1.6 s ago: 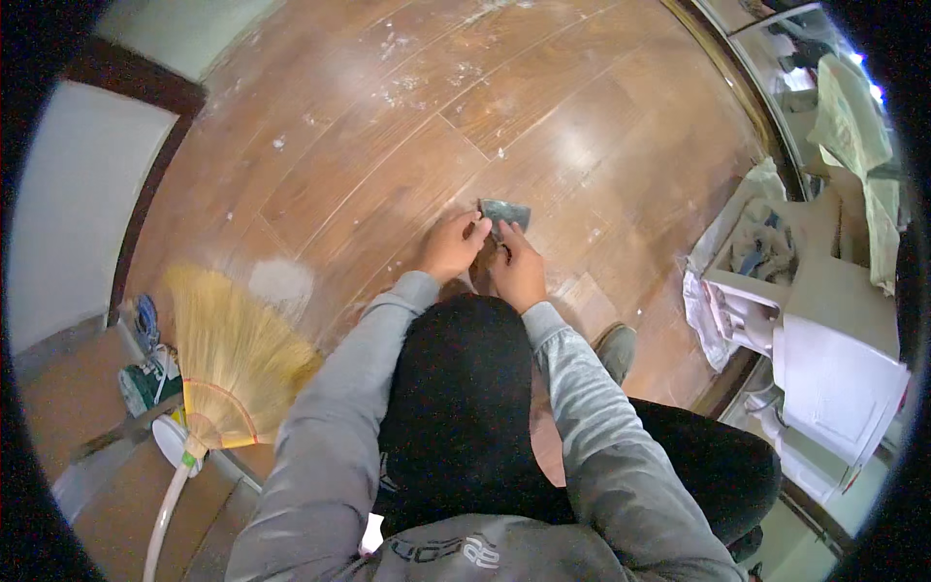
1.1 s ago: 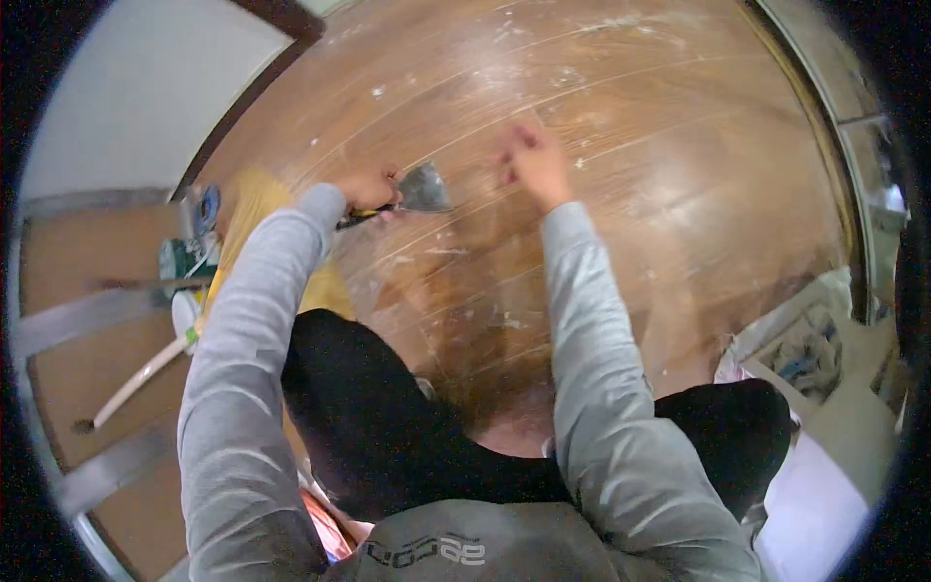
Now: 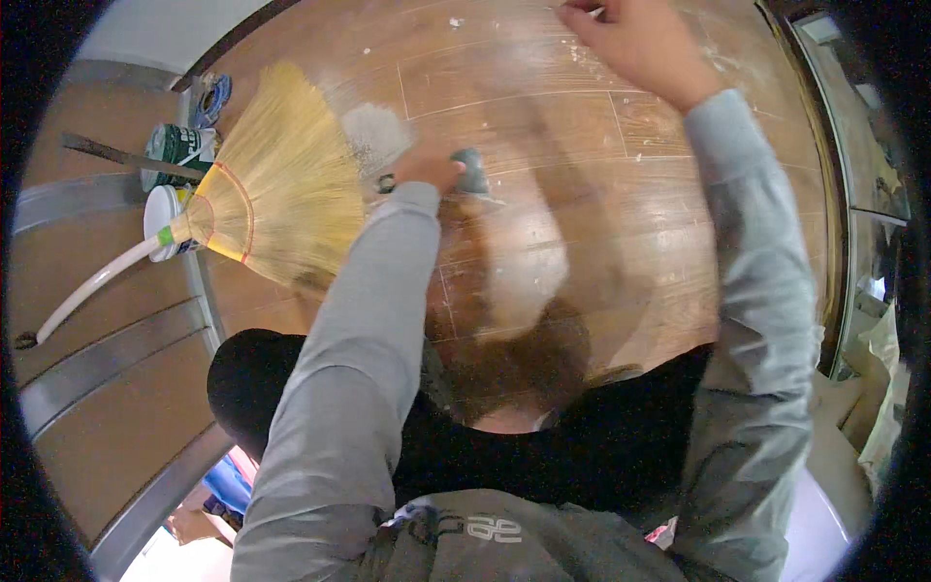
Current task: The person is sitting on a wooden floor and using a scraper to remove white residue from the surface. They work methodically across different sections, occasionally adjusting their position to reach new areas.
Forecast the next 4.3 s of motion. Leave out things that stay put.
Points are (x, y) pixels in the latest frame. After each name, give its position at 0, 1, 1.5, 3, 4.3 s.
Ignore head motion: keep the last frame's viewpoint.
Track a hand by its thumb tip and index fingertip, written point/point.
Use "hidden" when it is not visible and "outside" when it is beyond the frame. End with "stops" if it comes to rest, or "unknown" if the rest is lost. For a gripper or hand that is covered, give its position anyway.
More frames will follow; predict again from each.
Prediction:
metal scraper with black and yellow handle: (467, 172) (456, 171) (465, 170) (491, 213) (493, 276)
left hand: (466, 168)/(442, 160) (446, 166)/(422, 167) (458, 165)/(433, 166) (491, 207)/(471, 192) (489, 279)/(470, 264)
right hand: (581, 10)/outside (654, 196)/(621, 155) (666, 189)/(639, 149) (664, 211)/(634, 174) (679, 255)/(646, 229)

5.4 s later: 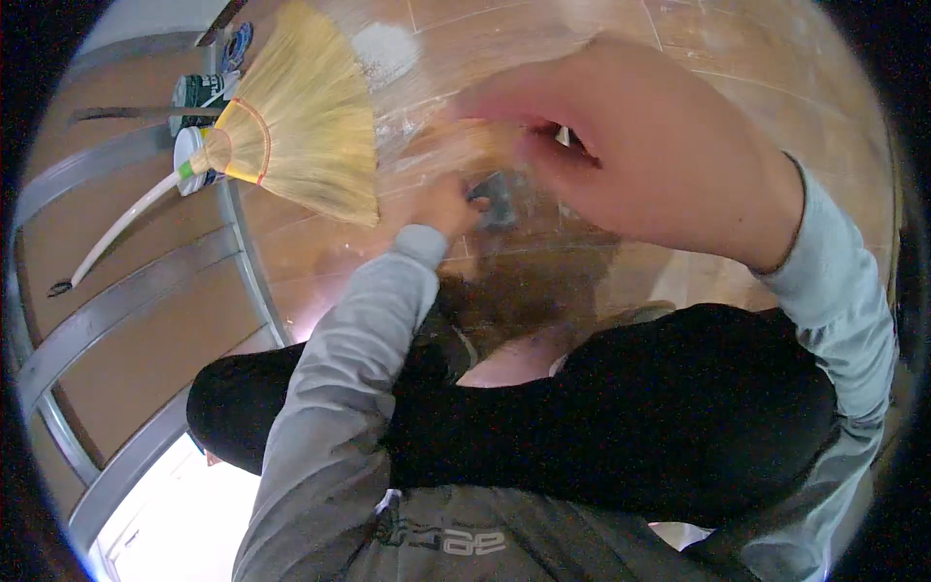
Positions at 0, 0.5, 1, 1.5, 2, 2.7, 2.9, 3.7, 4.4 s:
metal scraper with black and yellow handle: (492, 202) (465, 212) (499, 239) (487, 229) (512, 216) (563, 208) (520, 204) (567, 190) (424, 205)
left hand: (479, 201)/(460, 190) (465, 211)/(447, 196) (491, 232)/(477, 219) (491, 223)/(473, 213) (508, 212)/(491, 197) (547, 207)/(529, 193) (528, 200)/(509, 185) (556, 186)/(536, 174) (430, 202)/(414, 192)
right hand: (536, 138)/(483, 116) (570, 132)/(513, 102) (574, 141)/(517, 107) (620, 129)/(567, 94) (645, 142)/(593, 91) (668, 167)/(613, 106) (680, 155)/(638, 98) (637, 139)/(576, 79) (608, 149)/(545, 105)

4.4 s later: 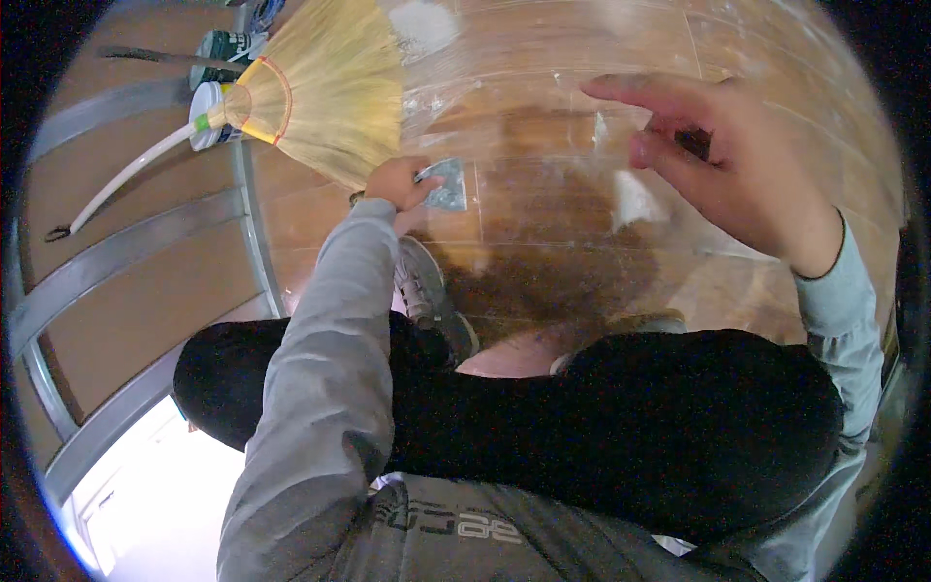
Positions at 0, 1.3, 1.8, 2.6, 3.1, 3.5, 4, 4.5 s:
metal scraper with black and yellow handle: (441, 185) (463, 202) (532, 182) (712, 149) (724, 156) (718, 156) (698, 157) (693, 128)
left hand: (447, 181)/(431, 170) (463, 195)/(446, 191) (529, 174)/(503, 166) (695, 141)/(695, 156) (725, 155)/(729, 166) (707, 158)/(719, 169) (689, 152)/(681, 175) (678, 118)/(674, 154)
right hand: (652, 140)/(598, 89) (670, 137)/(617, 86) (660, 129)/(609, 70) (724, 203)/(731, 165) (727, 197)/(728, 171) (723, 188)/(733, 172) (694, 171)/(706, 167) (688, 158)/(700, 137)

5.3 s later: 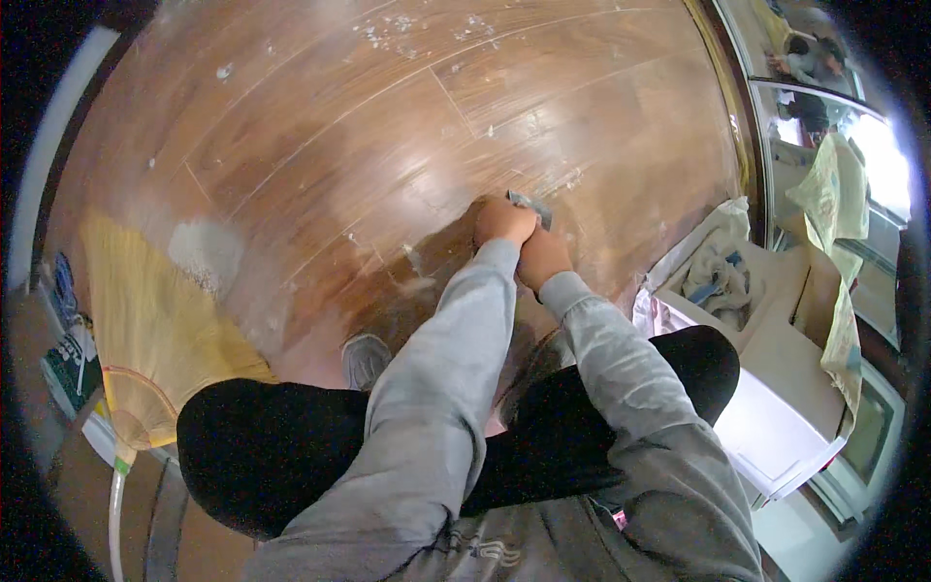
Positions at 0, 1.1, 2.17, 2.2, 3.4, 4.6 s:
metal scraper with black and yellow handle: (531, 211) (536, 179) (559, 192) (554, 190) (555, 182) (561, 182)
left hand: (524, 202)/(509, 209) (526, 175)/(509, 183) (547, 188)/(534, 192) (543, 187)/(531, 191) (547, 177)/(535, 187) (555, 180)/(537, 190)
right hand: (516, 237)/(526, 217) (534, 198)/(543, 193) (560, 203)/(560, 203) (558, 202)/(558, 201) (558, 197)/(562, 199) (561, 202)/(564, 205)

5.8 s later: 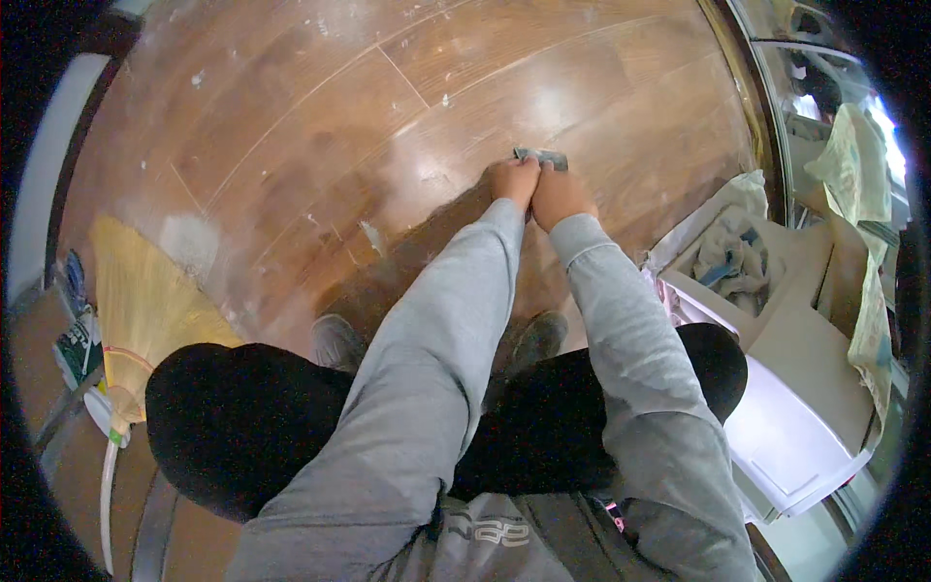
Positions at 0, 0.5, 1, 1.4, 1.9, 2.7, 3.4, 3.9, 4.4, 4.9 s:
metal scraper with black and yellow handle: (540, 160) (526, 173) (523, 169) (517, 178) (508, 166) (508, 169) (506, 154) (512, 153) (510, 178) (507, 178)
left hand: (537, 156)/(525, 169) (514, 166)/(514, 183) (512, 170)/(519, 184) (502, 177)/(514, 191) (491, 169)/(503, 186) (498, 162)/(497, 180) (495, 151)/(496, 170) (504, 148)/(498, 164) (498, 174)/(505, 193) (495, 176)/(500, 195)
right hand: (542, 183)/(547, 185) (535, 194)/(536, 175) (537, 198)/(525, 175) (532, 201)/(520, 178) (522, 193)/(513, 171) (517, 190)/(516, 166) (512, 165)/(517, 168) (515, 168)/(520, 164) (520, 196)/(521, 183) (516, 200)/(515, 177)

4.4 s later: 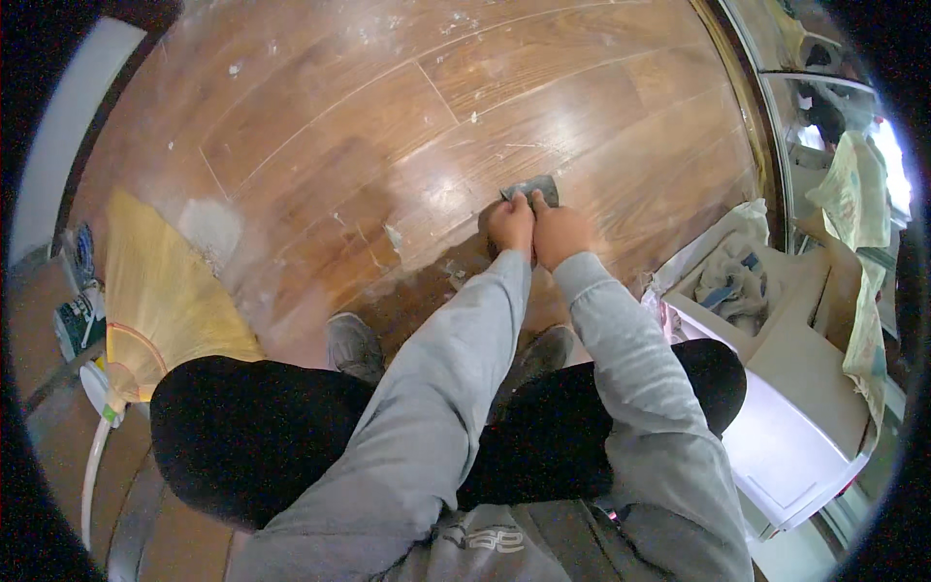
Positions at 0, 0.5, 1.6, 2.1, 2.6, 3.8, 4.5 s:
metal scraper with black and yellow handle: (529, 194) (527, 194) (552, 194) (556, 180) (560, 180) (558, 196) (569, 186)
left hand: (519, 190)/(523, 209) (515, 191)/(518, 210) (545, 196)/(534, 201) (547, 180)/(528, 187) (553, 180)/(535, 188) (555, 193)/(537, 194) (561, 185)/(545, 186)
right hand: (539, 211)/(540, 200) (534, 215)/(534, 193) (545, 212)/(556, 205) (552, 198)/(559, 193) (555, 198)/(562, 196) (554, 210)/(562, 206) (560, 202)/(563, 203)

